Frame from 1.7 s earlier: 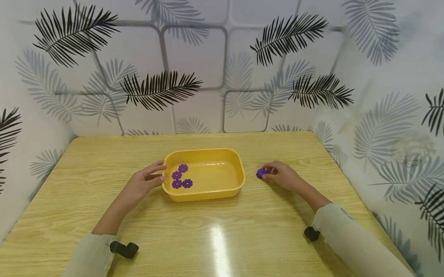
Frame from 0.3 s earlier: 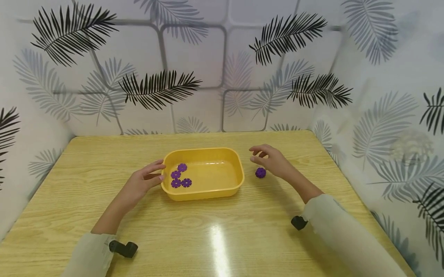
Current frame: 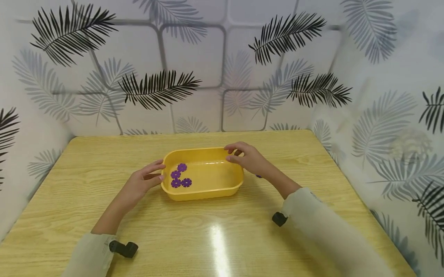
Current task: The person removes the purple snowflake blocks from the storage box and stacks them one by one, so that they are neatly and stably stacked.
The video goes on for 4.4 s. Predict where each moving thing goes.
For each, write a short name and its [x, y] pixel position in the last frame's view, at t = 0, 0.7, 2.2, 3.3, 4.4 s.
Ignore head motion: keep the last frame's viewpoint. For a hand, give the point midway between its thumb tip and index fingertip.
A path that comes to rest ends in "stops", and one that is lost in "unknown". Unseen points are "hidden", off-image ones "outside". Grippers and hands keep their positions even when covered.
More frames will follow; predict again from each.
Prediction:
purple snowflake block: [186, 182] [186, 182] [186, 180] [187, 177] [213, 159]
right hand: [227, 153] [193, 164] [190, 177] [189, 175] [213, 159]

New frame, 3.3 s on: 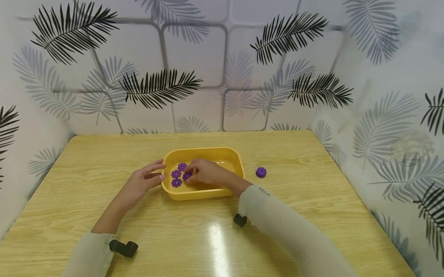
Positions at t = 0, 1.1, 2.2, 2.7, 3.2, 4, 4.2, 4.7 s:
purple snowflake block: [187, 176] [213, 158] [259, 160] [263, 168] stops
right hand: [189, 175] [214, 159] [255, 159] [259, 166] [259, 167] stops

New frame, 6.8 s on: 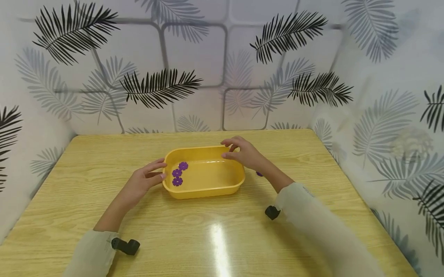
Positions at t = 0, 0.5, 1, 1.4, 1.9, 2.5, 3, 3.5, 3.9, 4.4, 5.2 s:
purple snowflake block: [178, 182] [178, 182] [178, 182] [178, 182] [177, 181] [178, 182] [179, 183] [180, 181] [182, 181] [195, 168] [222, 153]
right hand: [223, 149] [202, 156] [188, 166] [182, 176] [181, 180] [182, 180] [182, 180] [181, 180] [184, 180] [196, 168] [221, 155]

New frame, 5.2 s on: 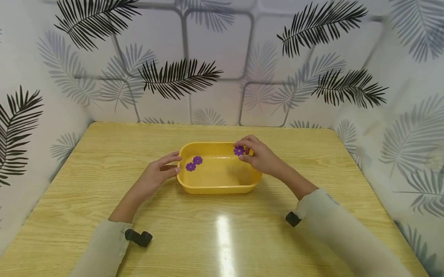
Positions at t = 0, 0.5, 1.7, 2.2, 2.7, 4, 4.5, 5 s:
purple snowflake block: [239, 151] [263, 150] [279, 167] stops
right hand: [237, 151] [258, 150] [274, 166] [273, 167] [273, 168] [271, 149] [244, 145] [216, 150]

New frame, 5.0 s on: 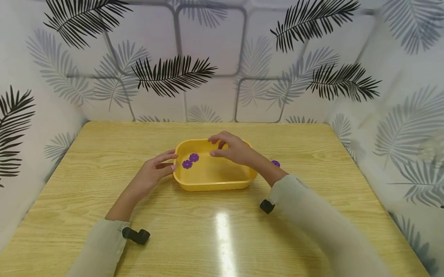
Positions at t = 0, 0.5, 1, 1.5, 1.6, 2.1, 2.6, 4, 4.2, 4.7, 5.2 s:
purple snowflake block: [187, 164] [187, 164] [187, 164] [187, 164] [187, 164] [188, 165] [188, 166] [211, 153] [222, 150] [246, 145] [266, 147]
right hand: [212, 147] [196, 155] [192, 160] [192, 164] [192, 164] [192, 164] [191, 164] [212, 153] [222, 151] [245, 146] [263, 148]

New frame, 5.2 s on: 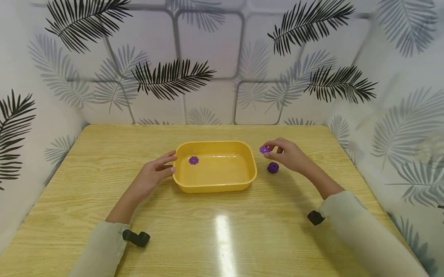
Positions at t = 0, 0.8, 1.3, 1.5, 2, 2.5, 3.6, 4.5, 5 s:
purple snowflake block: [265, 149] [275, 163] [274, 165] [273, 165] [273, 165] [273, 165] hidden [274, 166] [274, 166]
right hand: [261, 150] [271, 161] [271, 163] [270, 163] [271, 163] [272, 162] [229, 142] [197, 159] [198, 162]

